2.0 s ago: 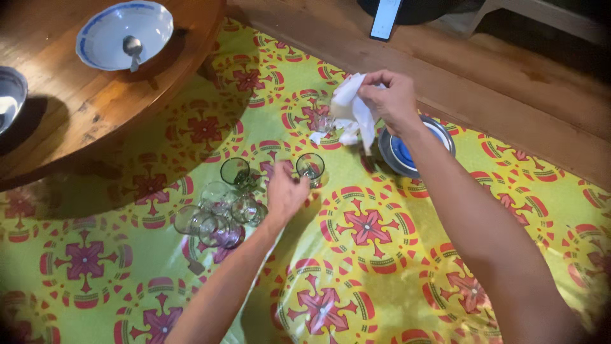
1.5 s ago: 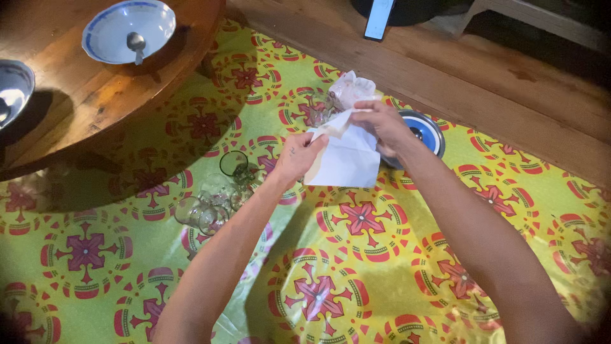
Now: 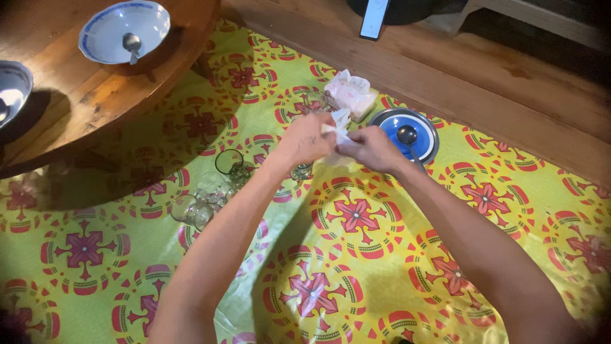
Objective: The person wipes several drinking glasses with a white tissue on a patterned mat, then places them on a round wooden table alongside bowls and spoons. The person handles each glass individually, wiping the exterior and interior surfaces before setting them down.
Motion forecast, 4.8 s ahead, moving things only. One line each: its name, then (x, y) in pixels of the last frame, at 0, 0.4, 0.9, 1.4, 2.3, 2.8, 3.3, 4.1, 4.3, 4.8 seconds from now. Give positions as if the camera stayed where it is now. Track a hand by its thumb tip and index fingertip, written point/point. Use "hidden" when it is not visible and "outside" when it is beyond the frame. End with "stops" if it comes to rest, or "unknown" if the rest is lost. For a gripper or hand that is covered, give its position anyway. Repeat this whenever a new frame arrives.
white tissue: (338, 132) (335, 140) (329, 135) (328, 144) (328, 136) (329, 144) (331, 149) (304, 156) (302, 164) (313, 164)
smoky glass mug: (302, 170) (302, 170) (302, 170) (302, 170) (302, 170) (297, 157) (300, 156) (300, 158) (308, 159) (317, 161)
left hand: (333, 137)/(331, 127) (324, 138)/(326, 139) (318, 135)/(323, 125) (317, 130)/(320, 127) (318, 139)/(319, 135) (304, 170)/(276, 143) (310, 170)/(291, 148) (283, 132)/(295, 148) (288, 135)/(297, 147) (299, 134)/(308, 158)
right hand: (340, 151)/(346, 151) (341, 136)/(336, 137) (340, 138)/(336, 135) (343, 137)/(337, 123) (334, 139)/(331, 132) (330, 141)/(330, 136) (332, 145)/(330, 141) (318, 168)/(304, 160) (315, 170)/(293, 163) (331, 175)/(326, 168)

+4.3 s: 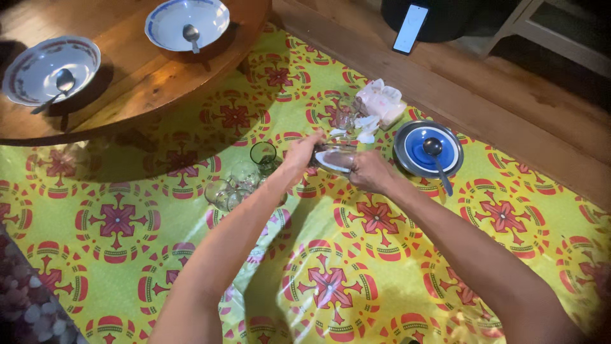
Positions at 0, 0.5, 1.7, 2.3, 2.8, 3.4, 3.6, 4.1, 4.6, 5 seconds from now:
white tissue: (331, 161) (339, 163) (340, 144) (347, 141) (347, 141) (345, 141) (345, 138) (349, 141) stops
smoky glass mug: (333, 158) (343, 160) (344, 146) (349, 143) (350, 144) (348, 145) (347, 143) (349, 144) (350, 144) (344, 137)
left hand: (318, 132)/(324, 146) (329, 133)/(334, 157) (328, 118)/(337, 146) (332, 114)/(346, 136) (336, 119)/(348, 123) (342, 120)/(342, 140) (338, 118)/(347, 126) (343, 122)/(346, 140) (343, 122)/(339, 144) (331, 119)/(340, 121)
right hand: (343, 168)/(324, 158) (355, 175)/(351, 168) (356, 154)/(334, 138) (344, 146)/(333, 134) (354, 152)/(337, 138) (357, 164)/(352, 156) (344, 148)/(331, 134) (363, 159)/(344, 143) (364, 164)/(353, 157) (358, 150)/(345, 146)

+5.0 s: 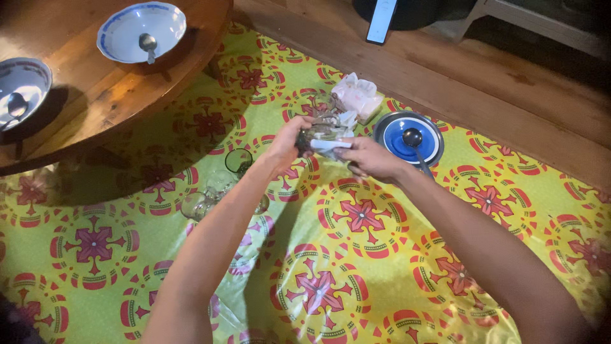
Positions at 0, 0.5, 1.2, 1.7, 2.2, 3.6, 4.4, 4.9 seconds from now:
white tissue: (327, 146) (329, 144) (333, 149) (332, 150) (341, 149) (347, 115) (347, 108) (355, 104)
smoky glass mug: (321, 140) (323, 138) (328, 144) (332, 150) (338, 147) (335, 132) (326, 123) (331, 125)
left hand: (306, 122)/(316, 123) (309, 128)/(321, 116) (318, 115)/(322, 135) (325, 120)/(332, 138) (334, 140)/(334, 129) (330, 129)/(326, 132) (309, 102)/(334, 117) (323, 109)/(337, 123)
right hand: (335, 152)/(322, 149) (339, 140)/(333, 149) (344, 146)/(337, 154) (337, 146)/(332, 154) (346, 143)/(339, 149) (358, 123)/(348, 115) (354, 132)/(339, 106) (365, 132)/(349, 103)

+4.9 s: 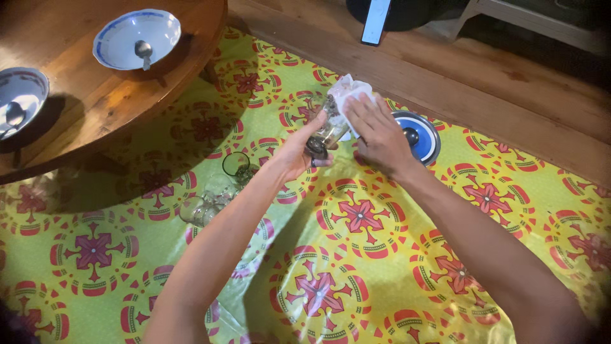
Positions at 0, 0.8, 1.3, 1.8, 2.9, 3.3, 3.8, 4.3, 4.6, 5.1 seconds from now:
white tissue: (350, 107) (324, 120) (328, 118) (335, 113) (330, 120) (334, 109) (343, 103) (332, 113) (331, 119) (339, 115)
smoky glass mug: (327, 128) (314, 133) (318, 130) (317, 130) (317, 128) (318, 126) (320, 128) (316, 125) stops
left hand: (319, 113)/(334, 127) (307, 110)/(322, 122) (307, 113)/(319, 122) (309, 111)/(325, 122) (309, 110)/(325, 118) (308, 111)/(324, 121) (310, 109)/(324, 116) (310, 107)/(323, 119) (309, 105)/(320, 114) (314, 108)/(319, 117)
right hand: (361, 135)/(345, 106) (340, 151)/(316, 133) (347, 145)/(320, 126) (352, 133)/(333, 109) (347, 150)/(322, 132) (347, 140)/(329, 114) (360, 131)/(340, 104) (346, 135)/(328, 113) (343, 146)/(324, 123) (352, 139)/(335, 120)

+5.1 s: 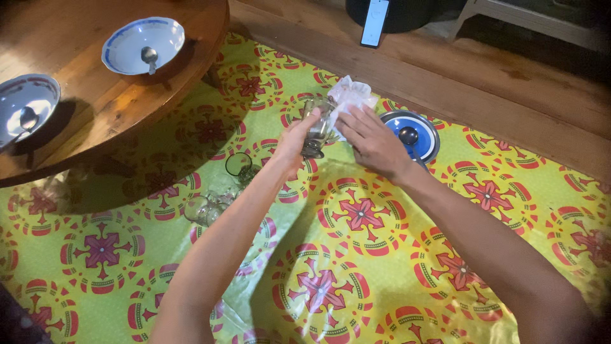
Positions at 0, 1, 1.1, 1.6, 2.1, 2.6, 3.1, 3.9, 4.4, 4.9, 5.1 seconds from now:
white tissue: (341, 117) (350, 130) (350, 129) (361, 112) (348, 126) (344, 120) (341, 122) (336, 134) (340, 126) (334, 134) (337, 125)
smoky glass mug: (317, 126) (331, 118) (331, 116) (318, 121) (322, 121) (316, 120) (315, 120) (322, 117) (312, 120) (314, 120) (307, 119)
left hand: (316, 111)/(321, 120) (344, 127)/(315, 104) (345, 128)/(316, 105) (315, 111)/(315, 117) (323, 109)/(318, 113) (323, 107)/(322, 115) (307, 101)/(313, 114) (310, 100)/(321, 107) (317, 103)/(321, 109) (304, 99)/(317, 104) (311, 104)/(310, 110)
right hand: (354, 141)/(337, 122) (359, 156)/(339, 142) (356, 155)/(340, 139) (372, 115)/(362, 104) (354, 130)/(343, 116) (353, 127)/(348, 106) (354, 135)/(340, 116) (345, 142)/(333, 134) (345, 133)/(335, 124) (338, 137)/(328, 133) (344, 129)/(335, 120)

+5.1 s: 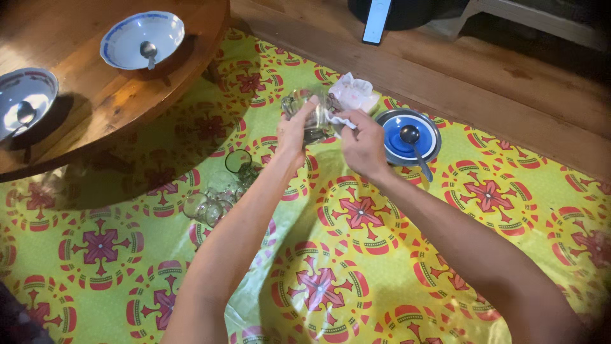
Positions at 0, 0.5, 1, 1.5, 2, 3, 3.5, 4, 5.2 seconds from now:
white tissue: (339, 121) (334, 134) (325, 127) (328, 141) (339, 132) (305, 170) (307, 171) (322, 157) (360, 127)
smoky glass mug: (308, 115) (310, 111) (312, 108) (309, 101) (314, 108) (274, 167) (272, 172) stops
left hand: (312, 99)/(311, 105) (310, 97)/(298, 104) (316, 101)/(291, 106) (327, 106)/(292, 91) (335, 120)/(299, 96) (284, 183)/(266, 153) (283, 193)/(265, 164) (308, 163)/(287, 140) (319, 107)/(320, 109)
right hand: (346, 126)/(336, 116) (339, 137)/(329, 131) (335, 133)/(322, 126) (336, 130)/(329, 125) (349, 125)/(338, 115) (311, 166)/(306, 161) (315, 168)/(309, 162) (330, 155)/(325, 150) (370, 125)/(370, 121)

